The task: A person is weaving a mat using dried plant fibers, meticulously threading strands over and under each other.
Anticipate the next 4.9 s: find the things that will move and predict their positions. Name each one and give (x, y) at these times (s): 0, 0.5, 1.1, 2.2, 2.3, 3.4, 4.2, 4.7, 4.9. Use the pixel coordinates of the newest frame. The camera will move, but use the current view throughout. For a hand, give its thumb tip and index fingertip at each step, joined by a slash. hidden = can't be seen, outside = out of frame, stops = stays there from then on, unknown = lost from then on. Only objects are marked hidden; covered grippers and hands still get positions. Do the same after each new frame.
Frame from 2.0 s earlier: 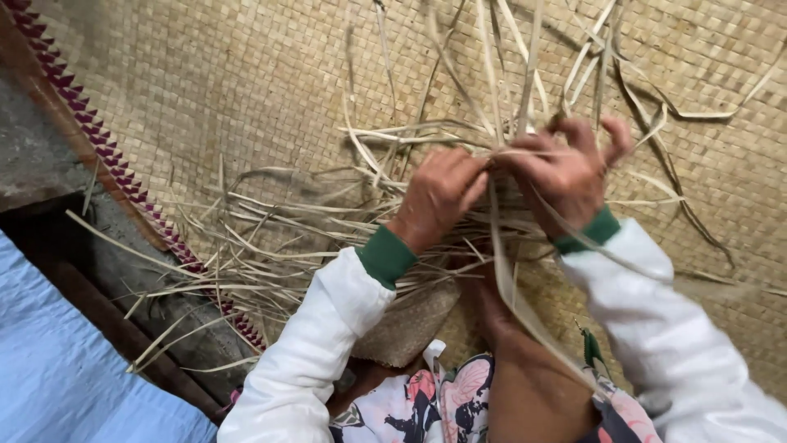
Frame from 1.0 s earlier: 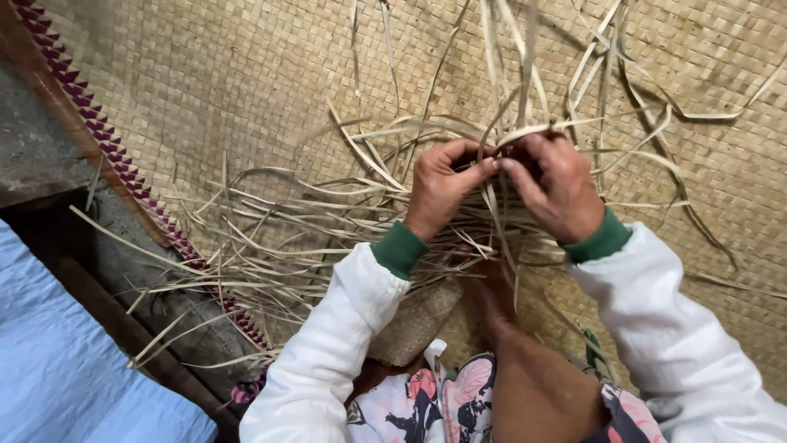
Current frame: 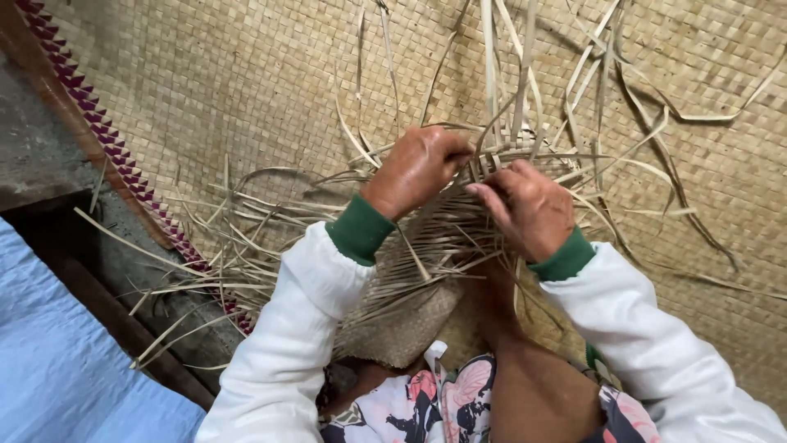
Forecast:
partly woven mat with loose fiber strands: (433, 234) (436, 235) (436, 236) (442, 238) (444, 239) (443, 239) (448, 240) stops
left hand: (465, 155)/(471, 160) (470, 166)/(469, 165) (473, 170)/(475, 168) (488, 171)/(490, 167) (490, 171)/(493, 167) (499, 166)/(497, 166) (508, 166)/(499, 171) (511, 164)/(493, 176) (511, 168)/(501, 169)
right hand: (477, 187)/(494, 184) (507, 161)/(519, 165) (635, 131)/(699, 119) (511, 145)/(516, 130) (511, 155)/(515, 142) (514, 183)/(513, 172) (517, 168)/(521, 157) (552, 223)/(535, 219) (538, 167)/(532, 149)

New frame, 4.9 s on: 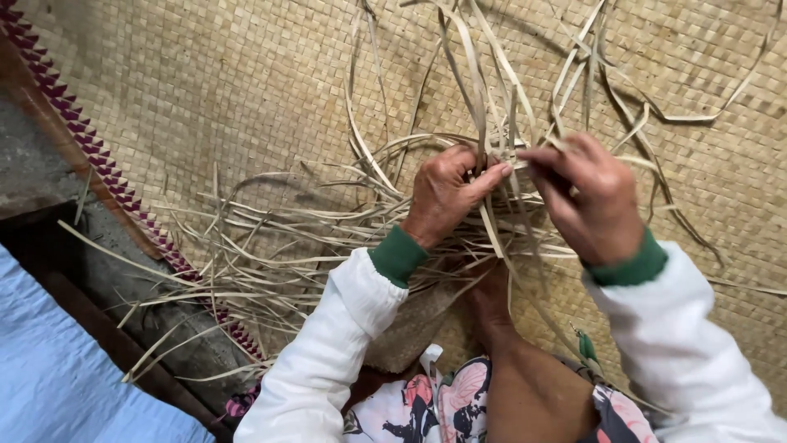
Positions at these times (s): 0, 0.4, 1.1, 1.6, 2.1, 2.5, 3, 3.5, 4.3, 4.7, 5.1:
left hand: (503, 170)/(493, 170) (499, 168)/(493, 166) (477, 135)/(469, 180) (481, 154)/(459, 150) (462, 156)/(456, 154) (466, 161)/(468, 158) (472, 166)/(469, 161) (468, 169)/(475, 158) (480, 164)/(478, 161) (484, 166)/(489, 159) (484, 168)/(484, 156)
right hand: (530, 169)/(523, 151) (509, 169)/(506, 153) (551, 176)/(553, 168) (485, 190)/(495, 194) (491, 190)/(499, 196) (521, 150)/(530, 156) (523, 145)/(531, 149) (479, 145)/(490, 137) (497, 144)/(511, 130) (488, 170)/(499, 145) (490, 128)/(499, 131)

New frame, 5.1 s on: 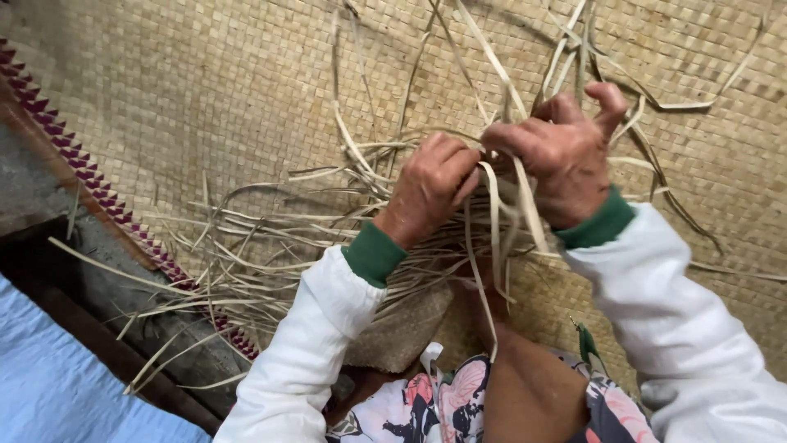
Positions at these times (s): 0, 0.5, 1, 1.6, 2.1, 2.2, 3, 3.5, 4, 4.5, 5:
partly woven mat with loose fiber strands: (435, 246) (433, 242) (443, 244) (456, 240) (447, 239) (446, 235) (440, 235) (451, 241) stops
left hand: (477, 165)/(476, 153) (482, 164)/(488, 153) (493, 168)/(491, 161) (506, 159)/(502, 155) (506, 120)/(496, 122) (461, 43)/(460, 52) (496, 159)/(490, 167) (507, 173)/(502, 170) (507, 175)/(499, 158) (504, 171)/(503, 171) (503, 172)/(497, 171)
right hand: (481, 125)/(489, 127) (491, 153)/(499, 145) (496, 108)/(506, 111) (517, 198)/(510, 184) (463, 286)/(452, 255) (468, 291)/(459, 266) (510, 186)/(503, 176) (536, 163)/(533, 140) (524, 173)/(527, 161) (519, 177)/(513, 178) (520, 162)/(516, 160)

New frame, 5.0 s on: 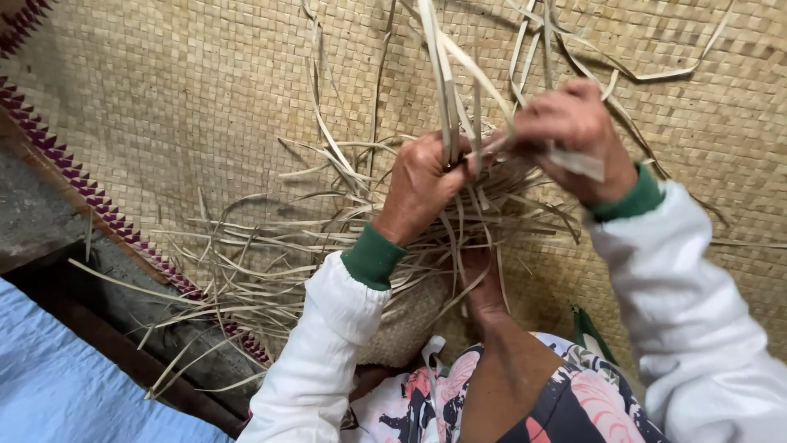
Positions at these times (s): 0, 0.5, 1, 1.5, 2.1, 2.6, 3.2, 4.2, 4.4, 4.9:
partly woven mat with loose fiber strands: (433, 237) (433, 234) (434, 226) (447, 228) (427, 228) (427, 238) (427, 235) (427, 236) (427, 236) (427, 246)
left hand: (479, 159)/(474, 159) (480, 151)/(479, 142) (489, 142)/(481, 146) (496, 141)/(492, 127) outside (488, 116)/(516, 103) (498, 115)/(497, 121) (470, 140)/(466, 145) (476, 146)/(474, 145) (492, 155)/(487, 151)
right hand: (494, 146)/(490, 145) (531, 43)/(542, 33) (467, 222)/(475, 210) (662, 170)/(695, 130) (494, 155)/(490, 148) (496, 156)/(492, 145) (499, 165)/(493, 164) (497, 166)/(493, 156) stops

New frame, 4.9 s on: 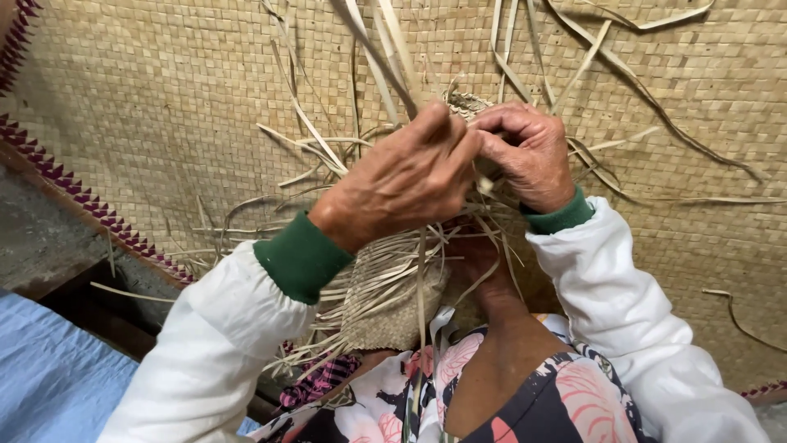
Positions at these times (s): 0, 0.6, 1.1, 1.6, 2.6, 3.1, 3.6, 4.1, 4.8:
partly woven mat with loose fiber strands: (408, 240) (413, 235) (404, 222) (406, 222) (414, 223) (406, 223) stops
left hand: (458, 136)/(453, 132) (398, 160)/(403, 168) (399, 163)/(414, 127) (451, 146)/(446, 145) (454, 144)/(453, 142) (441, 147)/(442, 141) (401, 163)/(390, 157) (402, 165)/(395, 164) (399, 161)/(393, 150)
right hand: (471, 141)/(471, 130) (458, 142)/(467, 136) (452, 141)/(458, 136) (457, 146)/(464, 139) (484, 38)/(483, 45) (454, 138)/(458, 135) (453, 138)/(455, 138) (454, 137)/(461, 140) (457, 136)/(463, 137)

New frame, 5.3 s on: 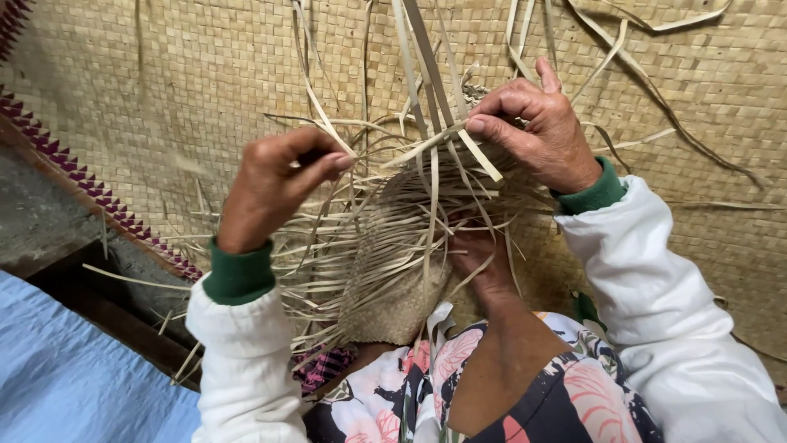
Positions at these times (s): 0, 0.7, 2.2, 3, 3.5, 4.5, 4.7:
left hand: (344, 160)/(339, 161) (382, 150)/(384, 148) (271, 135)/(272, 137) (212, 81)/(211, 84) (208, 95)/(208, 100) (229, 86)/(217, 75) (411, 143)/(393, 124)
right hand: (471, 129)/(476, 128) (471, 132)/(476, 128) (469, 119)/(474, 121) (451, 123)/(451, 128) (432, 135)/(434, 140) (461, 124)/(462, 130) (457, 126)/(459, 127)

